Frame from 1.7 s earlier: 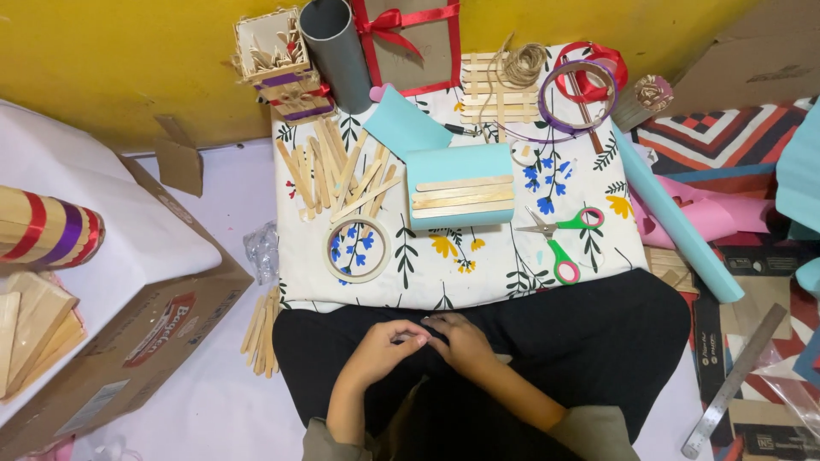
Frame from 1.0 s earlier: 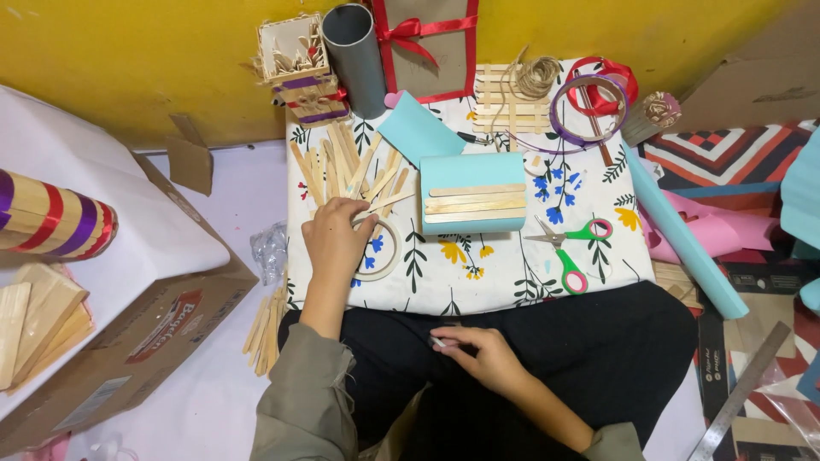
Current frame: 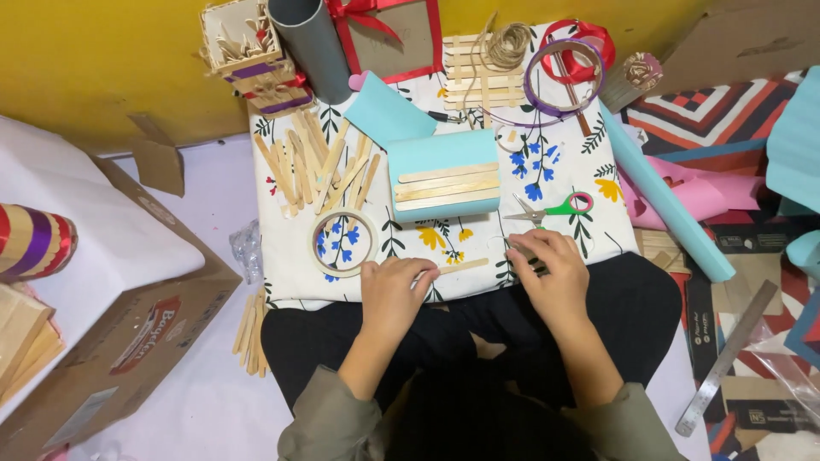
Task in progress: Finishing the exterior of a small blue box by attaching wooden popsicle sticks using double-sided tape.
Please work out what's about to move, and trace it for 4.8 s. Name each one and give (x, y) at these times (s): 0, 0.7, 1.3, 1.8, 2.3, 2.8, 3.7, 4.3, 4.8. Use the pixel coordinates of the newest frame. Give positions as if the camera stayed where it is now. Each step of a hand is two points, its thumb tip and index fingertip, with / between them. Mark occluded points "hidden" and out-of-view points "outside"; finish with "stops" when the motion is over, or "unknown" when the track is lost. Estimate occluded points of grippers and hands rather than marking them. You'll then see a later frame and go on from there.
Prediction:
white double-sided tape roll: (343, 242) (342, 253) (377, 277) (363, 270) (337, 272) (339, 259) (410, 278) (405, 299) (413, 295)
green-handled scissors: (548, 218) (548, 218) (548, 218) (555, 223) (554, 232) (579, 245) (499, 324) (540, 285) (509, 302)
left hand: (437, 272)/(436, 270) (370, 276)/(361, 264) (397, 307)/(381, 280) (365, 297)/(356, 281) (331, 285)/(325, 269) (332, 283)/(328, 267) (429, 299)/(400, 272) (414, 296)/(407, 277) (419, 295)/(423, 287)
right hand: (508, 252)/(512, 240) (532, 235)/(542, 213) (429, 311)/(433, 308) (560, 261)/(565, 224) (568, 261)/(575, 232) (577, 295)/(582, 234) (503, 352)/(500, 302) (495, 307)/(513, 283) (495, 355)/(491, 297)

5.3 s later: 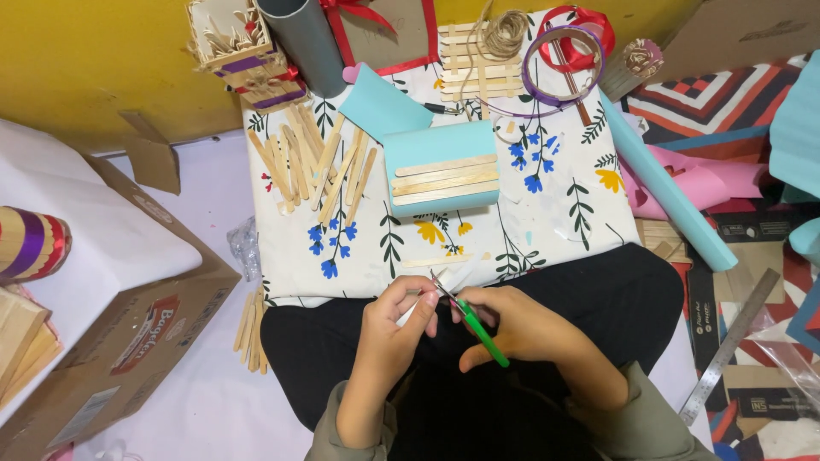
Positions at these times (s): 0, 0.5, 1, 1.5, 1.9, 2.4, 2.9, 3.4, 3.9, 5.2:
white double-sided tape roll: (409, 311) (410, 311) (348, 249) stops
green-handled scissors: (466, 314) (466, 318) (487, 300) (476, 318) (476, 333) (459, 347) (460, 344) (457, 339) (454, 336) (493, 280)
white tape strip: hidden hidden (460, 271) (454, 296) (426, 289) (436, 287) (441, 289) (440, 287) (438, 289) hidden
left hand: (433, 299)/(438, 295) (432, 300)/(437, 295) (387, 268)/(369, 224) (440, 315)/(441, 313) (429, 311)/(426, 303) (437, 313)/(403, 285) (443, 317)/(413, 291) (442, 313)/(414, 287) (441, 317)/(414, 296) (425, 299)/(422, 298)
right hand: (462, 374)/(462, 328) (461, 382)/(458, 327) (474, 333)/(485, 278) (481, 344)/(477, 293) (465, 390)/(463, 331) (442, 403)/(444, 354) (449, 402)/(443, 353) (441, 389)/(452, 361) (434, 385)/(458, 371) (501, 305)/(493, 257)

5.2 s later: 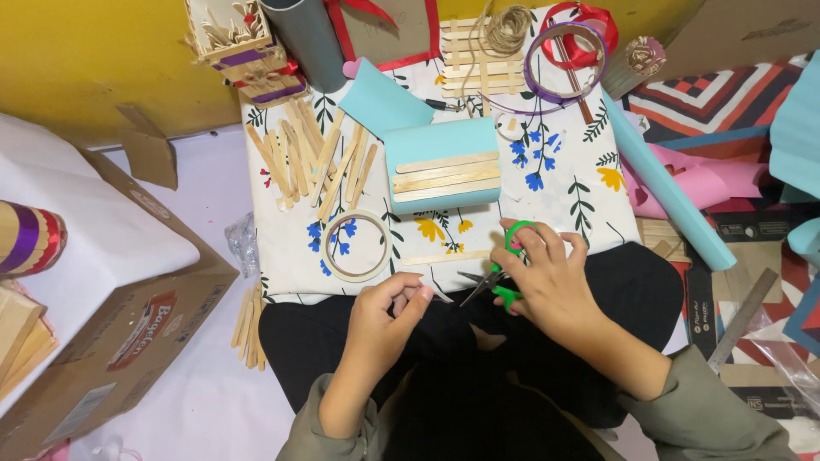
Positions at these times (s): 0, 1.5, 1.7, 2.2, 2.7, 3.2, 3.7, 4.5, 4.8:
green-handled scissors: (497, 275) (551, 202) stops
white tape strip: hidden (463, 272) (469, 241) (460, 285) (448, 278) (459, 259) (442, 265) stops
white tape strip: hidden (459, 310) (441, 304) (459, 304) (477, 304) hidden hidden hidden hidden
left hand: (429, 294)/(425, 293) (461, 334)/(442, 277) (445, 331)/(430, 281) (451, 280)/(452, 284) (475, 323)/(474, 317) (428, 309)/(424, 306) (417, 262)/(396, 218) (434, 258)/(402, 218) (431, 256)/(400, 217)
right hand: (503, 301)/(496, 253) (470, 261)/(470, 256) (480, 252)/(479, 251) (471, 299)/(464, 288) (471, 283)/(465, 271) (486, 267)/(483, 270) (472, 267)/(469, 272) (470, 263)/(470, 266) (471, 260)/(470, 263)

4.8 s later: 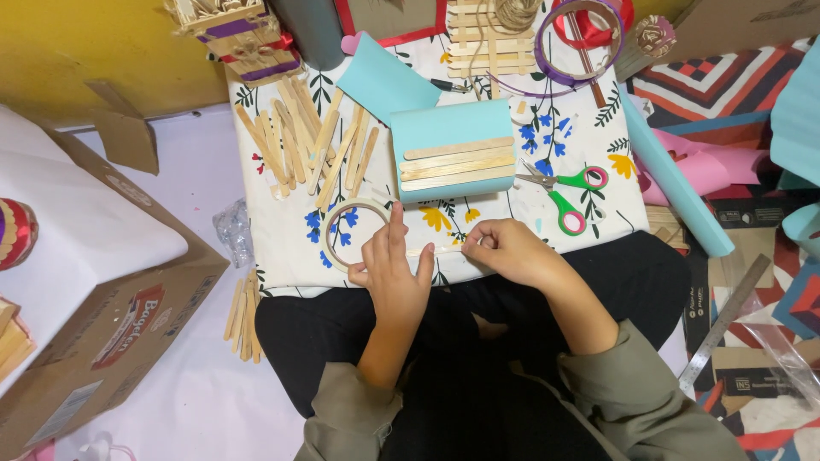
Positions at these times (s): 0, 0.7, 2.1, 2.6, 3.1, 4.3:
left hand: (429, 244)/(398, 204) (431, 243)/(397, 202) (432, 247)/(398, 199) (409, 242)/(375, 201) (308, 186)/(257, 134) (304, 181)/(256, 142)
right hand: (471, 249)/(469, 252) (472, 247)/(471, 251) (466, 248)/(479, 252) (488, 241)/(496, 243) (517, 264)/(513, 265) (440, 209)/(428, 172)

